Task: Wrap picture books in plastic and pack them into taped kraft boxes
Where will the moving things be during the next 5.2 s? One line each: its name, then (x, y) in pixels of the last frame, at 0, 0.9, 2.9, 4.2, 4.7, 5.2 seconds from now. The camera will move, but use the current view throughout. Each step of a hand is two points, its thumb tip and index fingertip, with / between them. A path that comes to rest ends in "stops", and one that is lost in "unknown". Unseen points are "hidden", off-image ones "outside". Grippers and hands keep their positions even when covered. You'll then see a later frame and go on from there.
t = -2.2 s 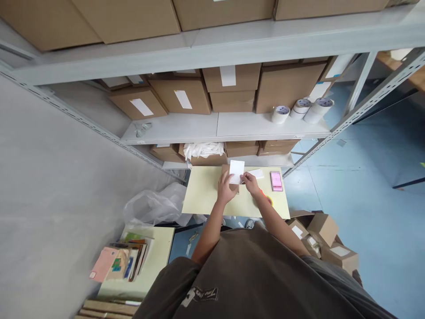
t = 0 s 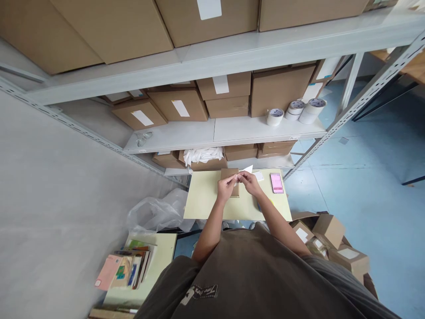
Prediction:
white shipping label: (246, 171) (250, 172) (174, 168) (226, 179) (229, 181) (230, 179)
left hand: (238, 177)/(238, 175) (242, 178)/(242, 176) (171, 173)/(173, 175) (225, 184)/(224, 186) (226, 186)/(223, 182) (230, 185)/(231, 177)
right hand: (238, 176)/(236, 179) (241, 177)/(241, 181) (187, 154)/(191, 155) (230, 182)/(232, 179) (233, 184)/(234, 181) (232, 190)/(232, 184)

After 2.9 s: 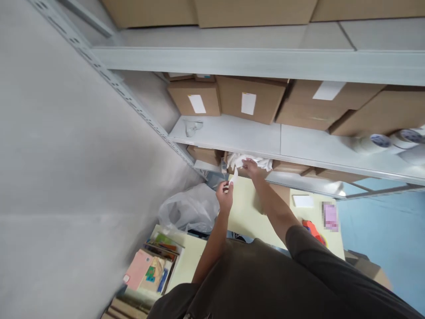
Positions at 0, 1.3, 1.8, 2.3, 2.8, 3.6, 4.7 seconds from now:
small taped kraft box: (278, 198) (278, 198) (278, 198) (278, 198) (263, 194) (354, 231) hidden
white shipping label: (234, 176) (279, 198) (278, 198) (278, 197) hidden hidden hidden
left hand: (232, 182)/(230, 183) (277, 203)/(276, 206) (274, 203)/(270, 198) (279, 204)/(279, 194) (264, 201)/(258, 189) (342, 242)/(338, 215) unknown
right hand: (243, 159)/(245, 160) (283, 203)/(285, 199) (282, 203)/(283, 200) (280, 211)/(279, 202) (272, 205)/(272, 201) (352, 251)/(349, 239) outside

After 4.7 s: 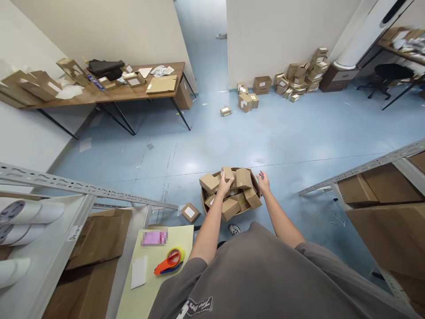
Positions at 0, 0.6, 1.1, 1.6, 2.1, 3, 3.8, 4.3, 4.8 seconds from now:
orange and blue tape dispenser: (170, 261) (170, 261) (170, 261) (174, 268) (178, 255) outside outside outside outside
right hand: (257, 175)/(259, 171) (193, 202)/(193, 194) (124, 309)/(124, 291) (166, 278)/(166, 271) (184, 271)/(181, 260) outside outside outside outside

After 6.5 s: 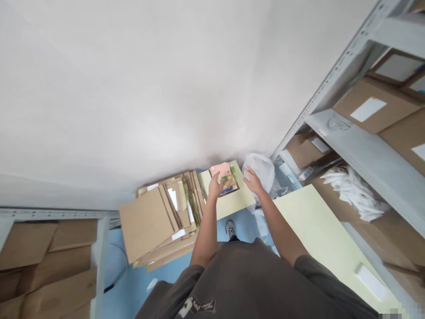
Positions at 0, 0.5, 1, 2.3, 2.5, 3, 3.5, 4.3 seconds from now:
small pink picture book: (220, 171) (215, 173) (222, 170) (391, 258) (406, 260) (400, 236) (416, 233) (398, 234)
left hand: (223, 179)/(221, 171) (211, 178)/(208, 177) (217, 175)/(217, 173) (392, 255)/(387, 242) (391, 246)/(390, 235) (400, 235)/(399, 227) (415, 249)/(412, 240) (415, 242)/(405, 232)
right hand: (244, 178)/(243, 168) (222, 182)/(219, 176) (230, 171)/(231, 166) (407, 285)/(404, 274) (413, 277)/(413, 268) (410, 255)/(413, 250) (411, 252)/(414, 243) (417, 257)/(416, 250)

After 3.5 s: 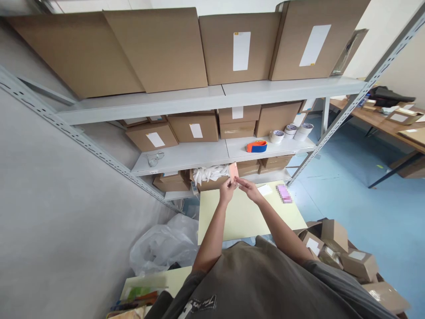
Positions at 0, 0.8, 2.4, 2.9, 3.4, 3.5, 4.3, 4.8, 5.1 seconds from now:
orange and blue tape dispenser: (256, 147) (256, 147) (256, 147) (256, 147) (256, 147) (256, 147) (261, 150) (271, 190) (275, 206)
small pink picture book: (234, 173) (235, 178) (208, 200) stops
right hand: (239, 186)/(237, 180) (243, 182)/(243, 177) (208, 201)/(208, 201) (225, 197)/(223, 191) (259, 173)/(256, 164) (262, 163)/(259, 154) (264, 155)/(263, 151) (272, 195)/(272, 193) (276, 208)/(276, 207)

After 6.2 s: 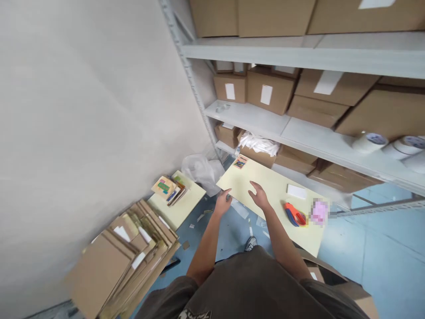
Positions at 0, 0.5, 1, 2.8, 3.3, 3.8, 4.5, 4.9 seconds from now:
translucent white plastic bag: (202, 172) (202, 172) (202, 172) (201, 162) (201, 166) (206, 168) (204, 168) (202, 168)
left hand: (231, 197)/(232, 189) (157, 230)/(156, 221) (129, 243)/(128, 234) (191, 160)/(192, 160) (190, 171)/(192, 171) (189, 163)/(190, 163) (181, 165)/(185, 163) (183, 167)/(187, 166)
right hand: (250, 191)/(248, 181) (177, 217)/(175, 207) (147, 227)/(145, 216) (206, 160)/(207, 149) (208, 158)/(208, 159) (210, 152)/(210, 155) (215, 173)/(213, 166) (204, 165)/(205, 156)

